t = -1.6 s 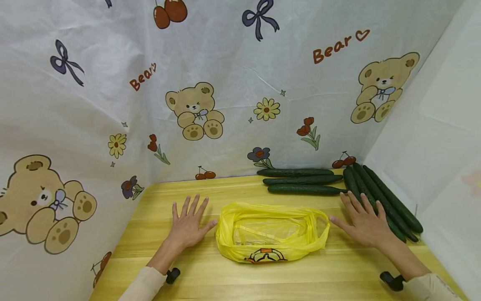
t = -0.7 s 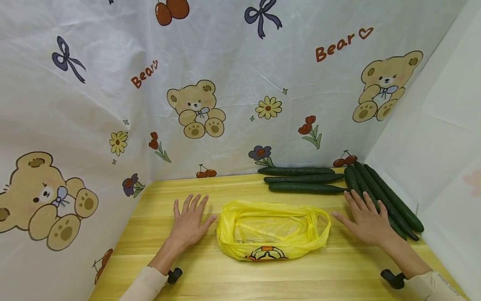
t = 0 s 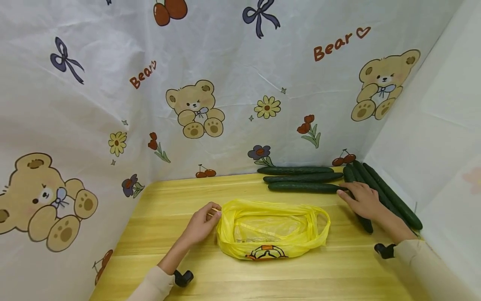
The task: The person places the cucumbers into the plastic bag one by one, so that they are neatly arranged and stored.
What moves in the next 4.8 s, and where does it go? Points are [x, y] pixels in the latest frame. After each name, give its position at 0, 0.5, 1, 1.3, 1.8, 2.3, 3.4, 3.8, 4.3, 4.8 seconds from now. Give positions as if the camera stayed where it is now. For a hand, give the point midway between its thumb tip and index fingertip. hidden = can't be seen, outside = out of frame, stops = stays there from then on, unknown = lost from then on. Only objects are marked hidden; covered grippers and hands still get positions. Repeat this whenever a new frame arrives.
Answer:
dark green cucumber: [307, 187] [305, 187] [306, 186] [306, 187] [306, 187] [307, 184] [322, 186] [325, 186] [321, 189] [311, 192]
right hand: [342, 189] [336, 188] [333, 188] [330, 189] [331, 189] [329, 184] [349, 184] [352, 186] [351, 188] [339, 191]

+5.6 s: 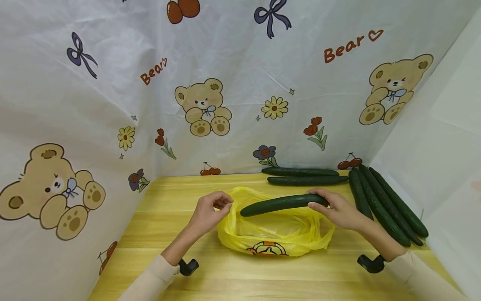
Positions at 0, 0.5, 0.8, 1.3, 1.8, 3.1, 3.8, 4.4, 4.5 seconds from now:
dark green cucumber: [286, 202] [275, 207] [273, 208] [274, 210] [268, 208] [271, 213] stops
right hand: [312, 200] [295, 205] [294, 207] [295, 208] [290, 208] [298, 206] [320, 204] [356, 205] [364, 207]

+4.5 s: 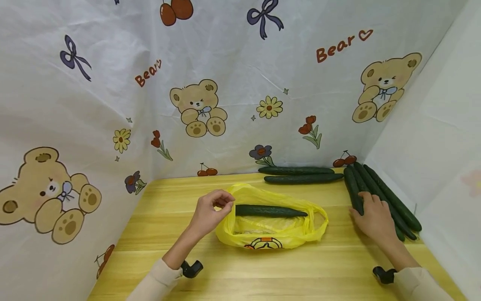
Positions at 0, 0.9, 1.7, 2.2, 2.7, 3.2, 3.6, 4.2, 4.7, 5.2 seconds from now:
dark green cucumber: [356, 198] [357, 199] [368, 192] [370, 188] [371, 182] [368, 185] [360, 188] [351, 191] [334, 199] [321, 204]
right hand: [358, 204] [365, 207] [385, 198] [388, 195] [389, 191] [386, 191] [379, 193] [368, 195] [354, 201] [342, 205]

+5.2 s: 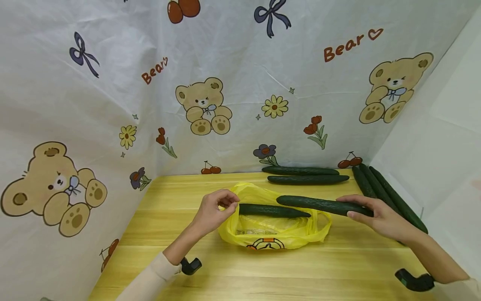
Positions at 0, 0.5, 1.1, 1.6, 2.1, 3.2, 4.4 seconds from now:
dark green cucumber: [325, 206] [300, 211] [278, 212] [267, 211] [258, 211] [263, 226] [263, 226]
right hand: [346, 207] [321, 210] [298, 210] [283, 211] [269, 211] [277, 215] [316, 192]

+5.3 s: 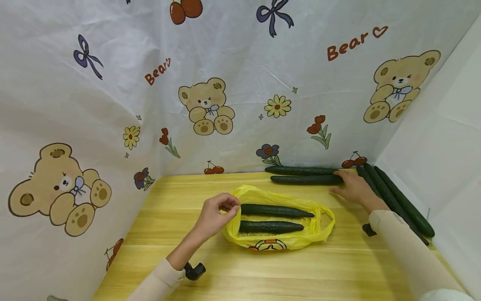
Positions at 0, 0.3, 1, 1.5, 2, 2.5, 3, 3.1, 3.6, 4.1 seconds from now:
dark green cucumber: [310, 180] [311, 184] [311, 189] [314, 189] [315, 189] [322, 187] [332, 189] [335, 189] [345, 194] [355, 196]
right hand: [336, 181] [335, 186] [332, 191] [337, 190] [340, 190] [347, 188] [359, 191] [362, 192] [374, 198] [386, 201]

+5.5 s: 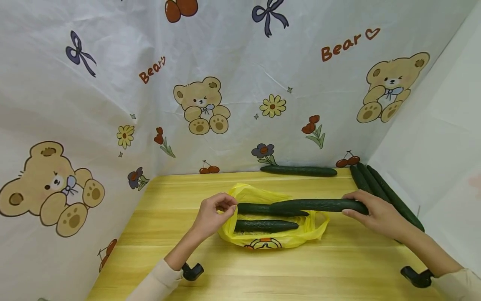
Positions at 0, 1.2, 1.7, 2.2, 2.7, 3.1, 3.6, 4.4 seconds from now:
dark green cucumber: [319, 205] [275, 210] [264, 210] [263, 212] [265, 215] stops
left hand: [240, 207] [239, 206] [239, 206] [238, 206] [238, 206] [235, 207] [239, 238] [237, 248]
right hand: [346, 207] [296, 209] [281, 208] [282, 212] [287, 214] [300, 212] [331, 210] [375, 218]

